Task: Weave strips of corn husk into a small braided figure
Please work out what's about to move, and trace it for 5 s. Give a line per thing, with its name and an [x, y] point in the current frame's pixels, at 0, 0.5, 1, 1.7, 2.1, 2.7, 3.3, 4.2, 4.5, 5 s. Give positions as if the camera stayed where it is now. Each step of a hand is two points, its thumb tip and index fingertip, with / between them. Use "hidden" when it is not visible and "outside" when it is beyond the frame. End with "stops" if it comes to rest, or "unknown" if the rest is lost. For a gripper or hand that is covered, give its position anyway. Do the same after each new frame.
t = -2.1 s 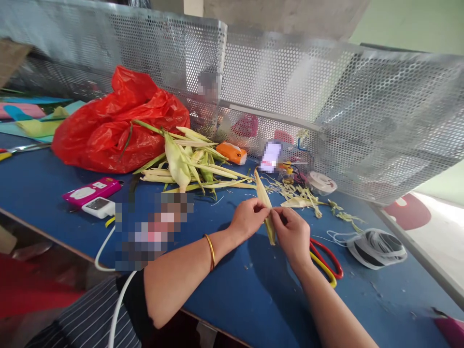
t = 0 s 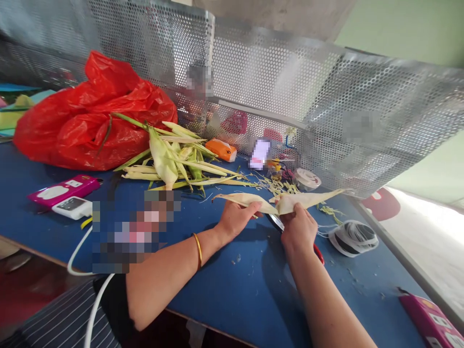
pale corn husk leaf: [304, 200] [307, 200] [254, 212] [258, 211] [261, 213] [251, 203] [247, 196] [252, 206] stops
narrow pale corn husk leaf: [245, 201] [234, 191] [214, 191] stops
left hand: [261, 203]/[263, 206] [235, 186]/[237, 191] [257, 203]/[252, 180] [259, 213]/[254, 210] [262, 215]/[254, 222] [254, 203]/[252, 211] [248, 196]/[247, 206] [255, 204]/[251, 216] [255, 203]/[253, 213] [252, 203]/[254, 212]
right hand: [295, 201]/[291, 201] [303, 198]/[298, 197] [254, 209]/[254, 212] [266, 206]/[265, 213] [267, 203]/[266, 211] [302, 252]/[297, 230] [279, 246]/[277, 230] [269, 243]/[268, 230] stops

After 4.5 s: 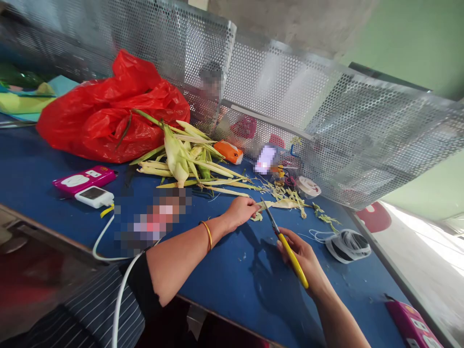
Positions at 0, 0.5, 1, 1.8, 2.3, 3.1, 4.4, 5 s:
pale corn husk leaf: [260, 206] [259, 206] [258, 207] [254, 197] [261, 207] [260, 213] [238, 238] [238, 238]
narrow pale corn husk leaf: [226, 191] [226, 191] [226, 191] [226, 191] [226, 191] [226, 191] [273, 207] [268, 209]
scissors with yellow and red handles: [280, 235] [280, 234] [280, 236] [287, 224] [278, 232] stops
left hand: [261, 206]/[259, 214] [259, 205]/[260, 213] [260, 207]/[257, 216] [255, 197]/[253, 204] [266, 206]/[259, 217] [263, 212]/[260, 221] [267, 209]/[264, 217] [265, 202]/[262, 212]
right hand: [273, 244]/[272, 231] [272, 243]/[272, 230] [272, 241]/[272, 233] [279, 226]/[281, 221] [271, 207]/[267, 208] [280, 204]/[277, 211] [276, 204]/[273, 202] [272, 204]/[271, 209]

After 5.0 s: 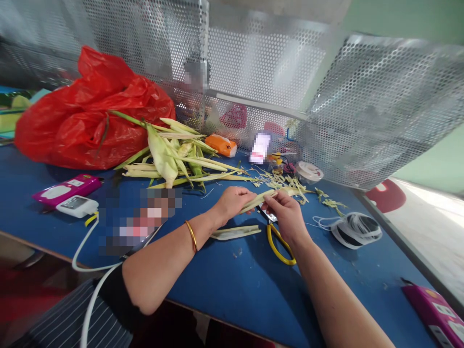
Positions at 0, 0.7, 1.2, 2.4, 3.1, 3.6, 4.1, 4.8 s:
narrow pale corn husk leaf: [257, 201] [256, 198] [256, 203] [252, 192] [250, 190] [250, 193] [249, 194] [252, 204]
left hand: [257, 194]/[255, 205] [254, 193]/[246, 205] [255, 194]/[249, 205] [251, 192]/[246, 201] [248, 190]/[246, 200] [250, 193]/[246, 203] [249, 192]/[245, 204] [253, 203]/[254, 205]
right hand: [264, 195]/[265, 200] [261, 199]/[263, 201] [259, 199]/[262, 200] [281, 233]/[275, 215] [270, 227]/[269, 216] [268, 226]/[266, 217] [267, 222]/[265, 217] [274, 207]/[274, 202]

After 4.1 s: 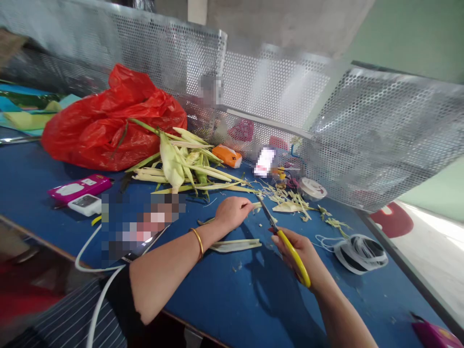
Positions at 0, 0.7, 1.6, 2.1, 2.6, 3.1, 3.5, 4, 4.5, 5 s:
narrow pale corn husk leaf: [254, 206] [259, 217] [251, 205] [250, 209] [259, 200] [262, 197] [263, 201] [263, 201] [264, 203] [264, 207]
scissors with yellow and red handles: [279, 232] [281, 237] [280, 248] stops
left hand: [253, 204]/[248, 216] [257, 216]/[257, 218] [250, 191]/[245, 200] [231, 173]/[233, 181] [270, 220]/[260, 221] [268, 214]/[260, 218] [269, 216]/[261, 219] [271, 215]/[266, 222] [270, 218]/[267, 222] [266, 216]/[264, 222]
right hand: [270, 236]/[268, 231] [277, 221]/[277, 216] [264, 217]/[262, 223] [264, 221]/[266, 233] [257, 219]/[263, 224] [261, 218]/[262, 223] [259, 218]/[260, 223] [260, 217]/[260, 224] [264, 220]/[261, 222] [261, 224]/[260, 227]

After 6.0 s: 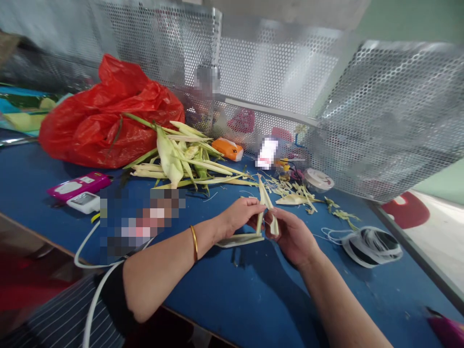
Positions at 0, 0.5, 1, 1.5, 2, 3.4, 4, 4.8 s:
pale corn husk leaf: [237, 241] [237, 241] [237, 241] [237, 241] [237, 241] [237, 241] [235, 243] [251, 226]
narrow pale corn husk leaf: [264, 201] [262, 203] [265, 223] [262, 226] [264, 229] [256, 226] [307, 203] [269, 272]
left hand: [273, 207]/[268, 215] [266, 201]/[261, 211] [272, 212]/[264, 222] [271, 204]/[263, 212] [269, 211]/[263, 217] [268, 210]/[268, 216] [257, 233]/[250, 230] [260, 220]/[260, 220]
right hand: [268, 209]/[269, 220] [268, 213]/[273, 224] [265, 207]/[267, 219] [261, 210]/[265, 224] [268, 207]/[267, 217] [264, 208]/[270, 216] [320, 199]/[326, 205] [262, 219]/[260, 222]

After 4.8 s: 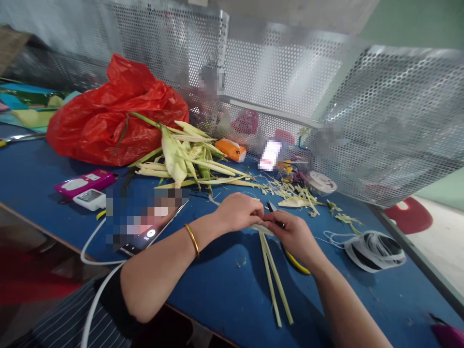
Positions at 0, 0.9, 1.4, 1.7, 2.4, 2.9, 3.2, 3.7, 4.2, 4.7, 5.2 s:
pale corn husk leaf: [257, 226] [270, 193] [275, 190] [275, 193] [275, 195] [273, 195] [272, 200] [272, 206] stops
left hand: [264, 221]/[264, 221] [268, 208]/[266, 210] [272, 211]/[265, 213] [273, 212]/[267, 215] [268, 211]/[266, 214] [275, 210]/[266, 214] [277, 213]/[269, 217] [278, 218]/[272, 222] [276, 214]/[267, 218] [278, 209]/[273, 218] [278, 213]/[269, 218]
right hand: [265, 220]/[264, 223] [265, 210]/[267, 216] [266, 211]/[269, 216] [267, 213]/[268, 215] [266, 214]/[266, 215] [264, 217]/[264, 218] [269, 217]/[264, 215] [270, 222]/[264, 220] [267, 218]/[264, 220] [267, 220]/[265, 223] [270, 209]/[266, 221]

